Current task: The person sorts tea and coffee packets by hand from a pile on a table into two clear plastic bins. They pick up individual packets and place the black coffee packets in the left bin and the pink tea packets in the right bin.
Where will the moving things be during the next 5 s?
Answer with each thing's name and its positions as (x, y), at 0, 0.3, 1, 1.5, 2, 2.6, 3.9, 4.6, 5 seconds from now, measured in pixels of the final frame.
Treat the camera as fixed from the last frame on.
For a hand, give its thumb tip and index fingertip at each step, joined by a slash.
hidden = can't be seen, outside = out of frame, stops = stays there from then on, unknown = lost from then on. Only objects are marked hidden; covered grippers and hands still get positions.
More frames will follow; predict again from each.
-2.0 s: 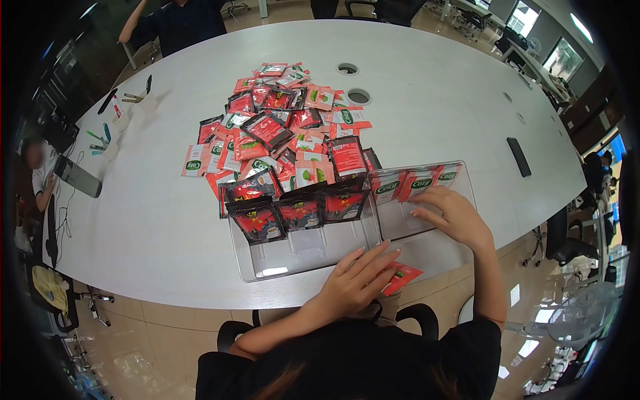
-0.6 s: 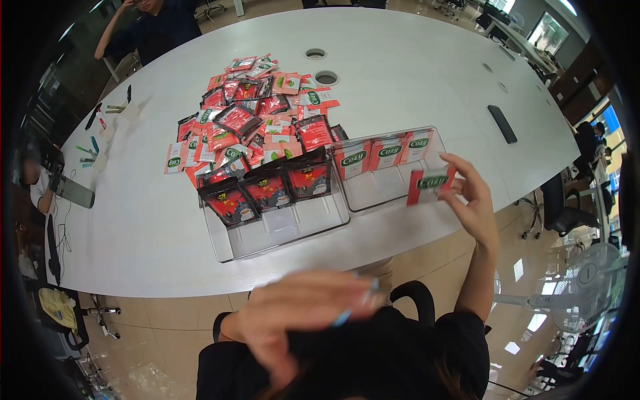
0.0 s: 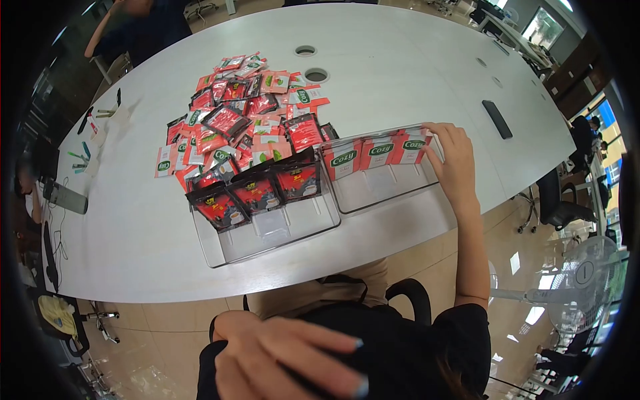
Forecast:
black and red coffee packet: (226, 122) (226, 122) (226, 122) (226, 122) (226, 122) (240, 115) (140, 262) (234, 246) (207, 235)
black and red coffee packet: hidden hidden hidden hidden hidden hidden hidden (164, 280) (161, 267)
black and red coffee packet: hidden hidden hidden hidden hidden hidden (148, 219) (160, 265) (155, 250)
left hand: outside (360, 263)/(375, 249) (361, 258)/(371, 240) (264, 273)/(267, 262) (202, 142)/(205, 131) (231, 126)/(234, 84) (144, 241)/(129, 221) (161, 271)/(150, 265) (162, 260)/(159, 254)
right hand: (427, 144)/(431, 133) (400, 187)/(404, 175) (395, 176)/(401, 167) (398, 174)/(394, 163) (383, 218)/(381, 203) (371, 227)/(368, 210) (285, 312)/(292, 287) (255, 262)/(246, 259) (213, 228)/(203, 211)

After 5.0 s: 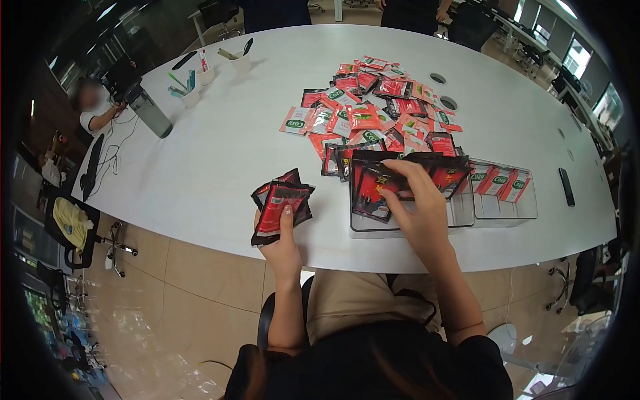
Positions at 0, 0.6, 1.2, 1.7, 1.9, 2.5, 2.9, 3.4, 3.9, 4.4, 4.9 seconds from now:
black and red coffee packet: (280, 213) (288, 208) (349, 246) (425, 176) (418, 198) (403, 190) (409, 191) (418, 177) (424, 190) stops
black and red coffee packet: (279, 193) (285, 193) (331, 247) (307, 213) (306, 212) (311, 213) (313, 214) (312, 213) (311, 208) (381, 250) (447, 195)
left hand: (285, 207)/(280, 199) (296, 205)/(290, 198) (359, 255)/(333, 230) (317, 215)/(305, 206) (316, 214)/(306, 204) (320, 216)/(309, 203) (321, 217)/(311, 203) (320, 215)/(308, 204) (312, 218)/(294, 200) (384, 257)/(365, 229) outside/(346, 375)
right hand: (386, 189)/(388, 168) (363, 230)/(372, 203) (368, 249)/(379, 223) (426, 209)/(426, 195) (413, 227)/(419, 212) (392, 247)/(390, 220) (387, 251)/(383, 212) (386, 238)/(387, 196) (398, 224)/(398, 186) (414, 251)/(409, 232) (468, 197)/(486, 162)

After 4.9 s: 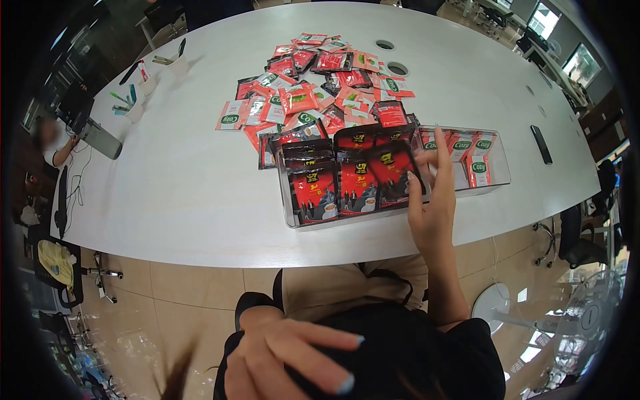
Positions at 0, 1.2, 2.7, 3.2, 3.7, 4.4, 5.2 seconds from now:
black and red coffee packet: (315, 194) (309, 185) (306, 160) (312, 178) stops
black and red coffee packet: (357, 184) (357, 179) (354, 152) (356, 163) stops
black and red coffee packet: (396, 173) (397, 172) (394, 149) (391, 159) (392, 170) stops
left hand: outside (359, 222)/(347, 213) (357, 223)/(350, 174) (359, 222)/(356, 183) (317, 97)/(321, 84) (352, 94)/(354, 84) (355, 69)/(351, 70)
right hand: (419, 173)/(435, 131) (373, 243)/(373, 206) (365, 213)/(363, 166) (370, 215)/(373, 187) (373, 223)/(370, 205) stops

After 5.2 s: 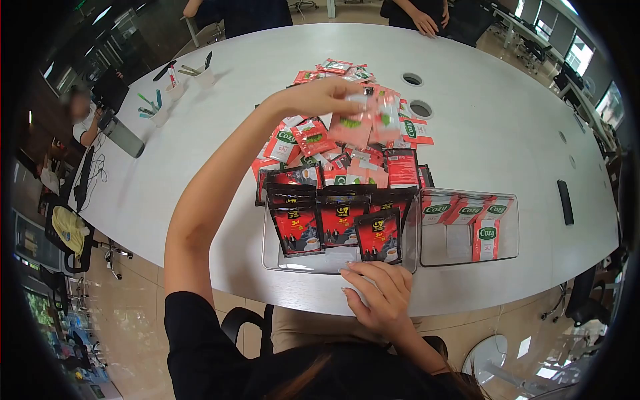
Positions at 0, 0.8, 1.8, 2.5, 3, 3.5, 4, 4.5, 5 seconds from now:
pink Cozy tea packet: (486, 239) (486, 239) (493, 218) stops
pink Cozy tea packet: (352, 122) (335, 117) (358, 271) (372, 296) (352, 271) (356, 267) (461, 242) (435, 241) (433, 228)
pink Cozy tea packet: (383, 116) (354, 116) (364, 260) (372, 312) (358, 314) (353, 296) (372, 307) stops
pink Cozy tea packet: hidden (326, 135) (347, 291) hidden hidden hidden hidden hidden hidden
left hand: (362, 114)/(361, 113) (319, 129)/(318, 113) (337, 284)/(328, 279) (348, 304)/(353, 298) (337, 302)/(341, 296) (339, 294)/(340, 287) (352, 303)/(357, 300) (355, 300)/(360, 295) (356, 300)/(361, 294)
right hand: (349, 289)/(347, 274) (353, 296)/(359, 278) (474, 241)/(483, 235) (399, 301)/(393, 288) (379, 296)/(369, 284) (385, 290)/(366, 290) (485, 248)/(488, 235) (460, 235)/(460, 234) (431, 253)/(433, 253)

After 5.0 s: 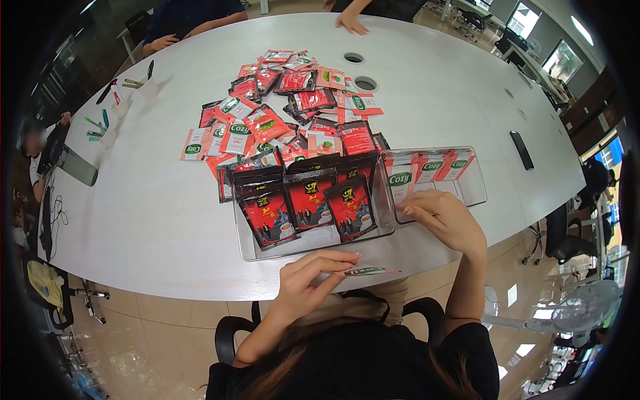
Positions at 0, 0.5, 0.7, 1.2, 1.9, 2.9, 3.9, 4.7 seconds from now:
pink Cozy tea packet: (365, 270) (356, 254) (358, 251) (401, 208) (390, 260) (429, 196) (426, 193) (431, 172)
left hand: (344, 271)/(349, 264) (335, 266)/(334, 254) (335, 265)/(333, 252) (337, 265)/(332, 242) (348, 282)/(354, 272) (345, 269)/(350, 261) stops
right hand: (405, 209)/(406, 211) (404, 203)/(400, 194) (410, 204)/(407, 192) (412, 218)/(417, 200) (396, 245)/(396, 244) (447, 182)/(443, 173) (432, 205)/(442, 215) (423, 201)/(411, 187)

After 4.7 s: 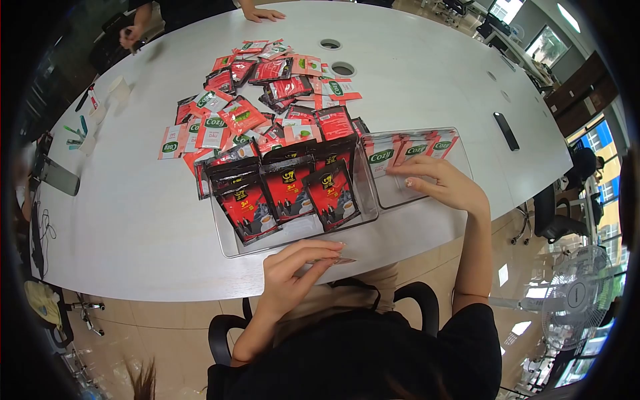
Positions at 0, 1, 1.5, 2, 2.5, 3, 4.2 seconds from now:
pink Cozy tea packet: (333, 261) (318, 256) (301, 247) (435, 187) (448, 167) (441, 156) (438, 164)
left hand: (331, 259)/(336, 251) (324, 261)/(312, 232) (290, 257)/(301, 246) (328, 259)/(335, 249) (328, 255)/(338, 248) (330, 256)/(337, 248) outside/(243, 379)
right hand: (407, 184)/(393, 170) (344, 256)/(341, 241) (319, 279)/(313, 274) (440, 190)/(452, 165) (462, 169)/(459, 152) (448, 178)/(450, 174) (568, 312)/(620, 229)

